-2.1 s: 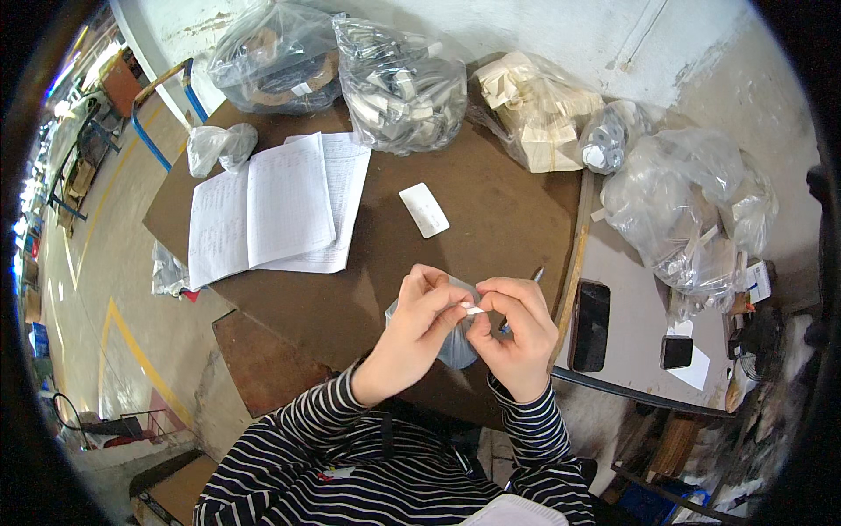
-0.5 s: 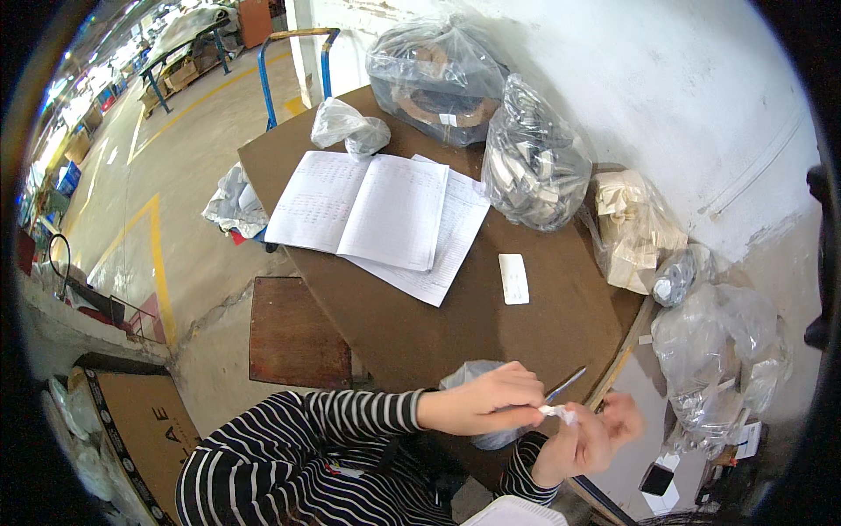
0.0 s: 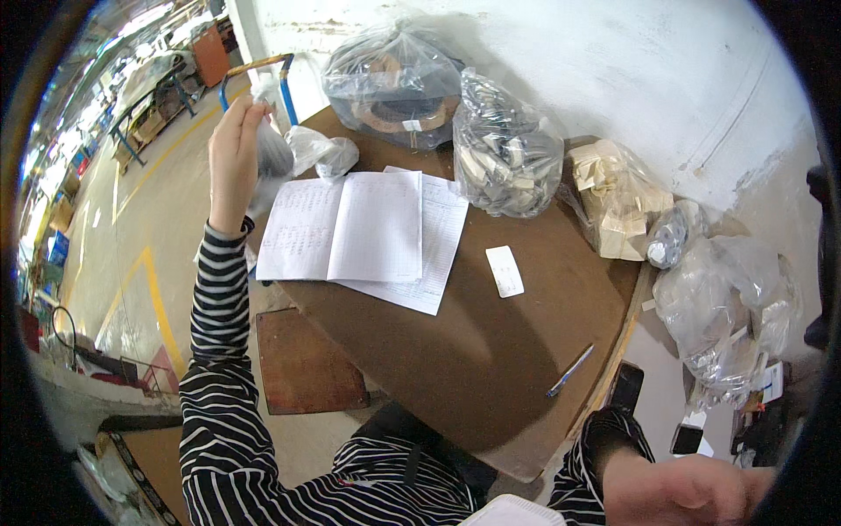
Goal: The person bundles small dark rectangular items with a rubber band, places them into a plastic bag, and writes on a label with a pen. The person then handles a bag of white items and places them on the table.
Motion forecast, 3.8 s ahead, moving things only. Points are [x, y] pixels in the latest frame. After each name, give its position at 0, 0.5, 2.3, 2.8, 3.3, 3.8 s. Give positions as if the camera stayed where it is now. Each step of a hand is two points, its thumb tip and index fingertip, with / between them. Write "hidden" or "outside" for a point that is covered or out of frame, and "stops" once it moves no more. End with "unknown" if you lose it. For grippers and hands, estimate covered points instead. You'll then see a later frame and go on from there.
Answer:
small plastic bag of dark items: [268, 155] [317, 161] [308, 159] stops
clear plastic bag of white oval items: [674, 233] [674, 233] [674, 233] [674, 233] [704, 234] [505, 318]
left hand: [264, 114]/[271, 119] [349, 171]/[347, 162] [397, 294]/[405, 271] [413, 288]/[422, 279] [398, 281]/[410, 270] [455, 318]/[464, 302]

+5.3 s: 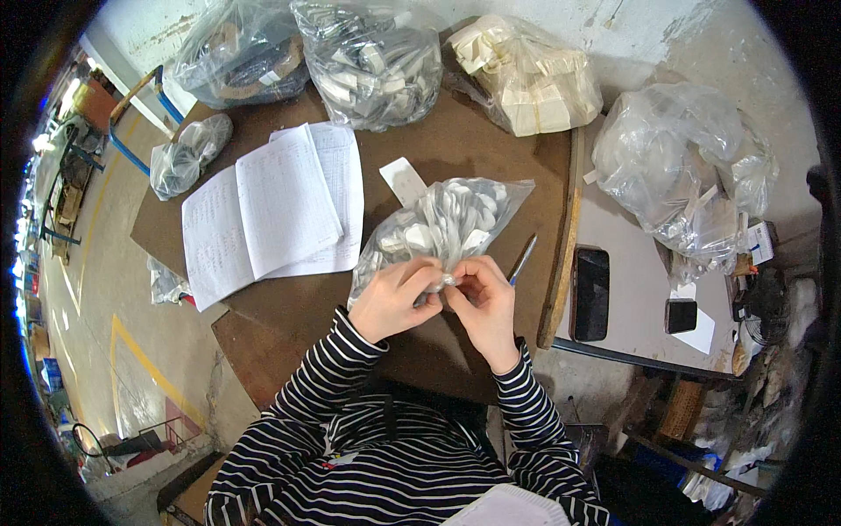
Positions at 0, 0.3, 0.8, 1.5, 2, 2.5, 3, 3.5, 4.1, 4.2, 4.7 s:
left hand: [432, 296]/[437, 276] [432, 300]/[436, 286] [433, 293]/[437, 278] [437, 314]/[461, 294] [440, 300]/[447, 282] [445, 303]/[455, 271] [443, 294]/[448, 269] [435, 308]/[450, 285] [449, 303]/[453, 281] [453, 305]/[460, 282] [449, 307]/[455, 288]
right hand: [447, 287]/[451, 276] [448, 294]/[448, 278] [453, 282]/[448, 278] [461, 297]/[466, 284] [456, 287]/[460, 279] [466, 278]/[460, 276] [461, 280]/[458, 278] [462, 294]/[460, 277] [469, 288]/[471, 283] [476, 287]/[477, 283] [468, 291]/[461, 282]

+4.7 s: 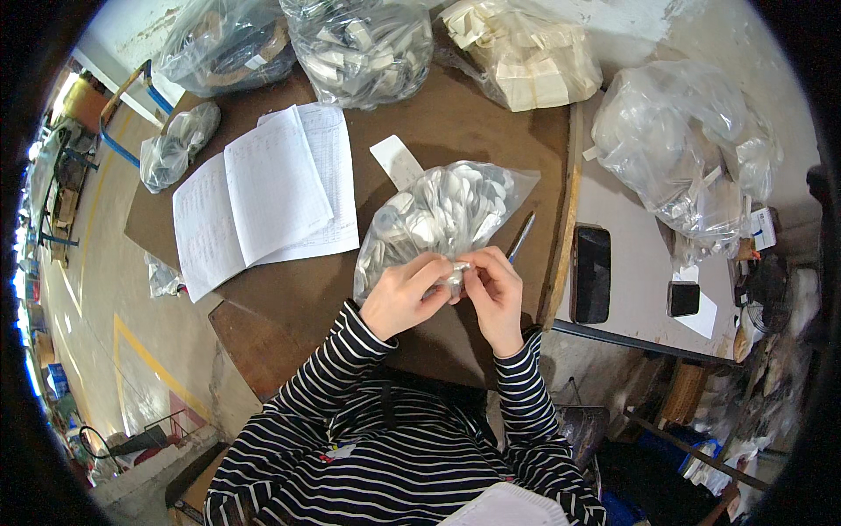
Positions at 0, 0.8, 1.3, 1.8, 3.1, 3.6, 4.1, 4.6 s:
clear plastic bag of white oval items: [439, 216] [437, 220] [427, 229] [421, 219] [481, 179] [485, 191] [471, 208] [475, 202]
left hand: [445, 289]/[450, 269] [445, 297]/[449, 286] [353, 234]/[351, 234] [307, 198]/[304, 197] [457, 233]/[458, 224] [468, 243]/[474, 238] [458, 261]/[469, 249] [455, 293]/[463, 285]
right hand: [464, 272]/[457, 262] [483, 271]/[475, 262] [519, 292]/[511, 293] [489, 205]/[487, 193] [461, 285]/[455, 267] [487, 270]/[488, 269] [457, 365]/[456, 341] [527, 267]/[542, 241]

